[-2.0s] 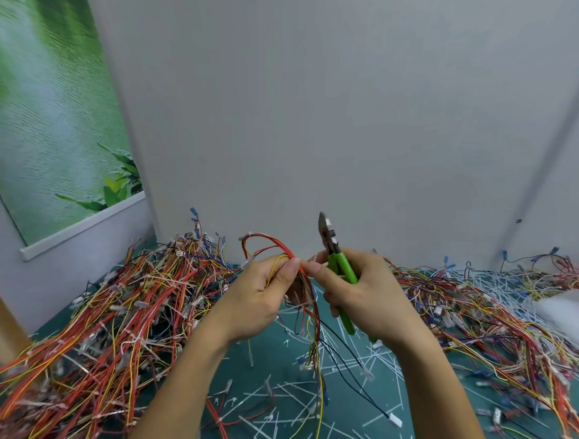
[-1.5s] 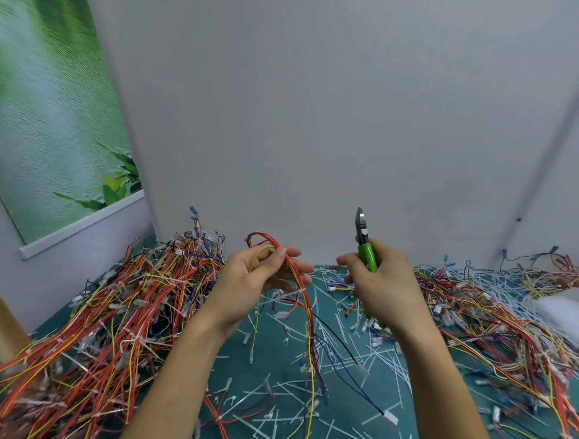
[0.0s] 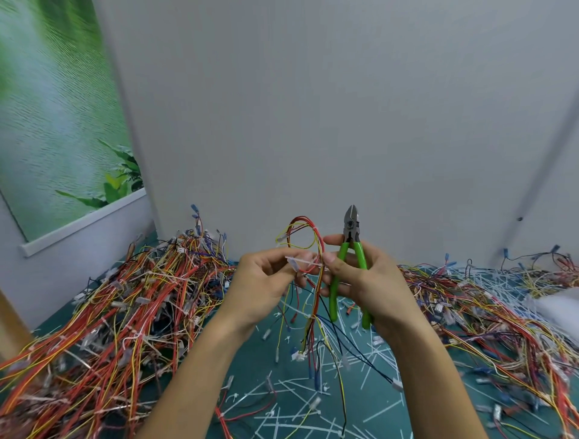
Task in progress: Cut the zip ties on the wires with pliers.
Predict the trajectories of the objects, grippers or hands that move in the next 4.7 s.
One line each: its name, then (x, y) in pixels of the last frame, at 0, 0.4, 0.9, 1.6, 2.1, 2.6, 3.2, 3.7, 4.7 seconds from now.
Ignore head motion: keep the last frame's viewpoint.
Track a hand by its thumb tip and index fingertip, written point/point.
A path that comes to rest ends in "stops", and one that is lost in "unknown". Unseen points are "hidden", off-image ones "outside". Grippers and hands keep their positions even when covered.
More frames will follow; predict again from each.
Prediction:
green-handled cutting pliers: (351, 249) (348, 252) (351, 253) (342, 258) (346, 251) (355, 248) (345, 248) (367, 242) (343, 269)
red and yellow wire bundle with zip ties: (319, 258) (327, 258) (324, 258) (310, 255) (315, 250) (315, 257) (303, 257) (314, 253) (289, 245)
left hand: (308, 257)/(316, 256) (299, 238)/(323, 259) (297, 249)/(312, 257) (305, 261)/(316, 262) (317, 255)/(325, 241) (318, 259)/(321, 256) (313, 261)/(311, 255) (319, 261)/(321, 250) (289, 250)/(289, 239)
right hand: (323, 258)/(323, 242) (316, 263)/(322, 239) (318, 261)/(325, 246) (318, 262)/(320, 257) (323, 249)/(314, 253) (324, 252)/(331, 244) (314, 257)/(322, 247) (334, 245)/(342, 238) (337, 294)/(328, 269)

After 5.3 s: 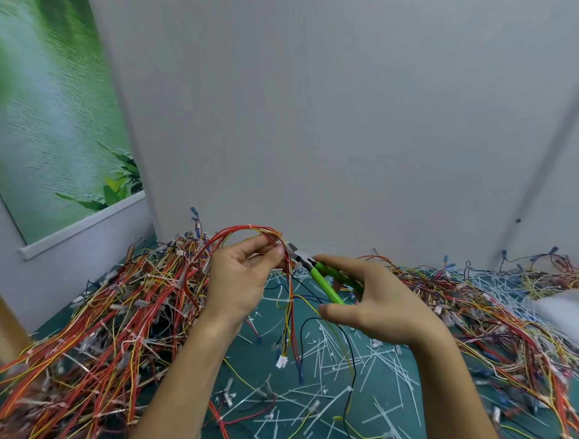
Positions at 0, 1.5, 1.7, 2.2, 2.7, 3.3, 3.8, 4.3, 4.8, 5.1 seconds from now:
green-handled cutting pliers: (324, 276) (319, 274) (321, 275) (320, 274) (312, 274) (309, 273) (312, 275) (311, 273) (324, 263) (313, 271)
right hand: (321, 309)/(309, 255) (316, 285)/(297, 272) (318, 289)/(302, 271) (314, 287)/(298, 276) (304, 290)/(295, 281) (299, 289)/(296, 288) (302, 290)/(294, 282) (299, 290)/(298, 289) (312, 270)/(304, 272) (304, 286)/(293, 273)

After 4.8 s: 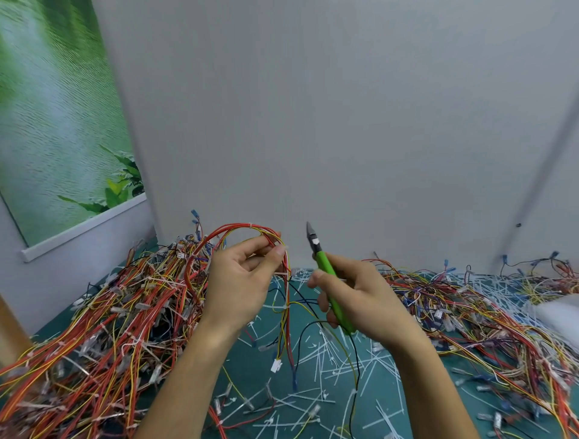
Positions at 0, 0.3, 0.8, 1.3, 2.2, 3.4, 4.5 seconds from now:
green-handled cutting pliers: (325, 267) (314, 275) (336, 256) (314, 281) (344, 246) (321, 258) (325, 254)
red and yellow wire bundle with zip ties: (281, 246) (279, 246) (287, 253) (286, 250) (308, 240) (288, 257) (292, 258)
left hand: (282, 245)/(285, 240) (279, 245)/(282, 243) (254, 230)/(286, 240) (275, 246)/(295, 238) (292, 246)/(300, 253) (282, 248)/(293, 249) (302, 255)/(303, 262)
right hand: (313, 274)/(304, 275) (305, 290)/(294, 277) (329, 267)/(313, 250) (313, 295)/(292, 283) (350, 251)/(313, 244) (319, 274)/(296, 246) (321, 267)/(300, 246)

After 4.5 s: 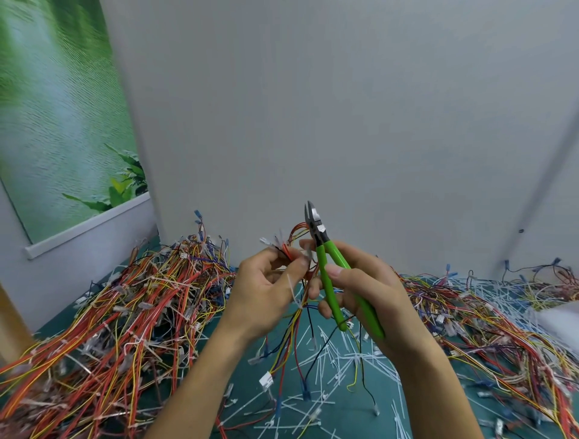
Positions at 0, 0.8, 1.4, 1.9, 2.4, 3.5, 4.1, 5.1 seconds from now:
green-handled cutting pliers: (330, 256) (336, 259) (340, 261) (345, 272) (339, 279) (332, 278) (318, 278) (311, 279)
red and yellow wire bundle with zip ties: (297, 260) (297, 263) (310, 266) (307, 259) (298, 257) (295, 257) (289, 261) (285, 264)
left hand: (307, 257)/(308, 264) (307, 252)/(296, 270) (311, 278)/(309, 268) (304, 257)/(308, 245) (292, 244)/(292, 233) (290, 248)/(293, 241) (291, 247)/(292, 243) (285, 246)/(285, 240)
right hand: (326, 269)/(305, 248) (333, 266)/(310, 250) (334, 268)/(319, 256) (335, 294)/(324, 257) (332, 307)/(319, 258) (327, 297)/(313, 263) (312, 287)/(293, 284) (302, 283)/(293, 293)

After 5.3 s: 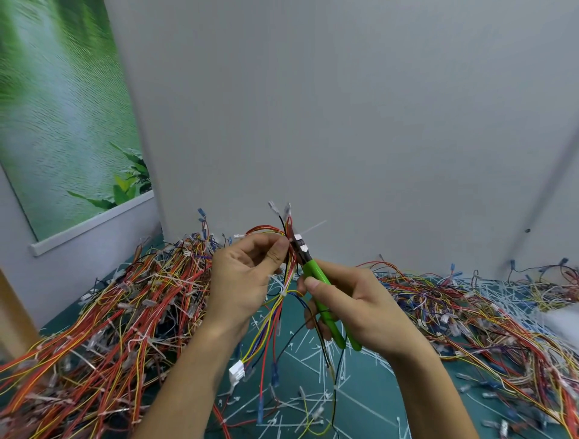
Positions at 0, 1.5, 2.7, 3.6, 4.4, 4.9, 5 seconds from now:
left hand: (286, 242)/(288, 241) (287, 249)/(290, 246) (288, 252)/(290, 252) (288, 250)/(299, 257) (288, 248)/(294, 251) (287, 243)/(299, 250) (288, 243)/(301, 250)
right hand: (305, 279)/(293, 285) (303, 285)/(301, 299) (304, 287)/(306, 302) (302, 286)/(287, 286) (301, 284)/(289, 287) (300, 284)/(286, 281) (300, 284)/(287, 282)

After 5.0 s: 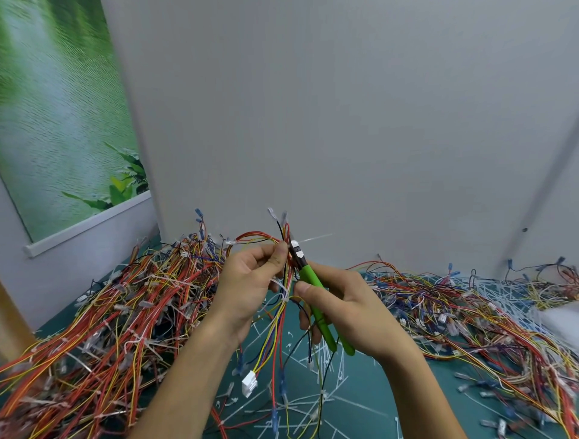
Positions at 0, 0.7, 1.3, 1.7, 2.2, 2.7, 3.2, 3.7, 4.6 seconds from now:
left hand: (285, 244)/(299, 251) (283, 243)/(294, 249) (283, 246)/(294, 253) (284, 251)/(293, 253) (283, 242)/(285, 242) (283, 244)/(285, 244) (288, 245)/(292, 239) stops
right hand: (297, 285)/(284, 283) (294, 284)/(278, 279) (294, 284)/(281, 284) (296, 286)/(291, 296) (295, 283)/(285, 291) (296, 282)/(278, 275) (294, 283)/(278, 264) (295, 281)/(281, 275) (295, 281)/(281, 269)

